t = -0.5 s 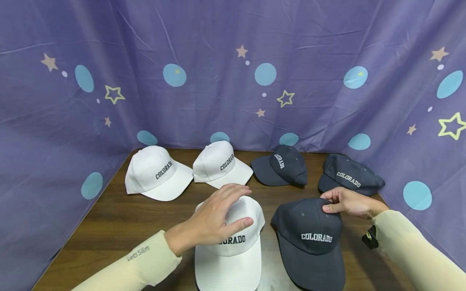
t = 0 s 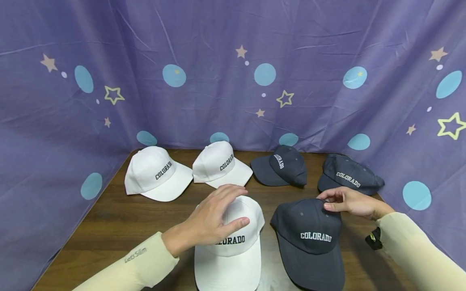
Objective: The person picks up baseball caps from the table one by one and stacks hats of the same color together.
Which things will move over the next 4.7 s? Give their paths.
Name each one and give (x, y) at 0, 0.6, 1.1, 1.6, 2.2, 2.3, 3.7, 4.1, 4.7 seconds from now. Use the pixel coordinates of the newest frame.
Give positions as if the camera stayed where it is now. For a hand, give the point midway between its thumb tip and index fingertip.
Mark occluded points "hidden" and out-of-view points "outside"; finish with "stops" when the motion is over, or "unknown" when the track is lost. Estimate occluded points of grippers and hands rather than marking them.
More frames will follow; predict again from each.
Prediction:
left hand: (243, 206) (228, 202) (217, 197) (213, 196) (208, 198) (207, 198) (199, 205) stops
right hand: (315, 205) (316, 197) (316, 192) (320, 181) (334, 168) (337, 167) (347, 163) stops

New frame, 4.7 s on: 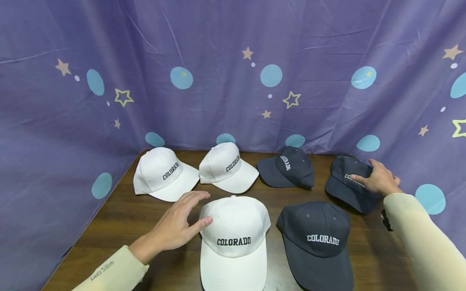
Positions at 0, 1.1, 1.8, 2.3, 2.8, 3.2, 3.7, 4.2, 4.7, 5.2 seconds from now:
dark navy Colorado cap: (355, 184) (355, 190) (357, 192) (358, 192) (359, 193) (360, 193) (364, 193) (369, 186) (369, 174) (363, 175)
right hand: (355, 166) (357, 174) (363, 175) unknown

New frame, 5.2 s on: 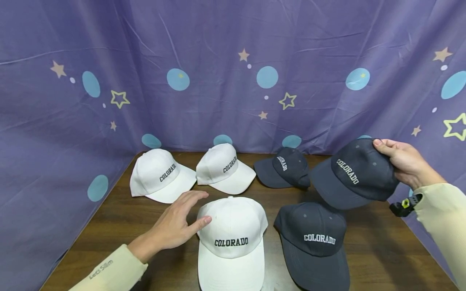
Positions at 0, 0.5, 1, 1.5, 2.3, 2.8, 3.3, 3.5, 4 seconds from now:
dark navy Colorado cap: (355, 174) (343, 181) (335, 194) (330, 205) (325, 228) (321, 234) (324, 239) (321, 241) (320, 247)
right hand: (368, 145) (354, 149) (341, 159) (331, 168) (318, 189) (314, 198) (319, 203) (315, 205) (311, 215)

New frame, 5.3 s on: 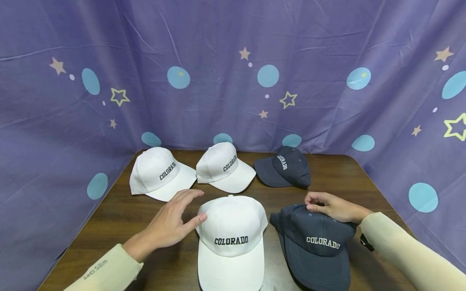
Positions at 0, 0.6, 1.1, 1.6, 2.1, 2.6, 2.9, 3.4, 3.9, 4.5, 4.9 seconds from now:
white Colorado cap: (162, 174) (162, 174) (162, 174) (162, 174) (162, 174) (162, 174) (162, 174) (162, 174) (165, 175) (162, 180) (157, 182)

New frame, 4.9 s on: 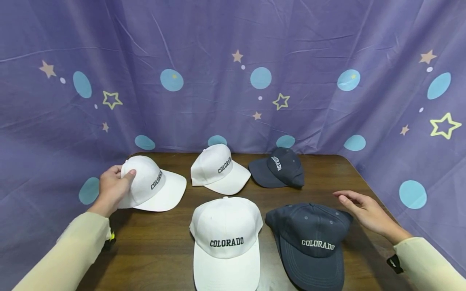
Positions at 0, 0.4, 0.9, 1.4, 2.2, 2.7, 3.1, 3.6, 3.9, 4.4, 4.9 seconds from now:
white Colorado cap: (151, 184) (150, 184) (155, 177) (167, 172) (190, 176) (204, 188) (212, 198) (217, 209) (219, 218) (223, 230) (227, 234)
left hand: (127, 169) (129, 166) (131, 159) (141, 151) (163, 150) (178, 159) (189, 169) (199, 181) (204, 189) (207, 203) (212, 204)

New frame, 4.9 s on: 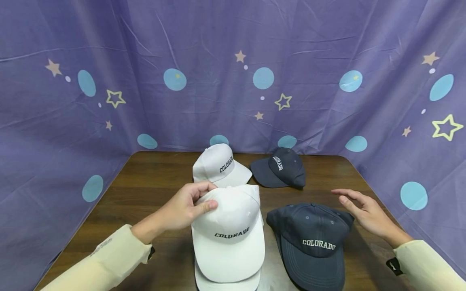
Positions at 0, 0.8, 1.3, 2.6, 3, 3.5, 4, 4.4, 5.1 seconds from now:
white Colorado cap: (229, 232) (228, 242) stops
left hand: (214, 203) (216, 207) (214, 214) (211, 211) (211, 210) (211, 204) (204, 189) (199, 179) (196, 166)

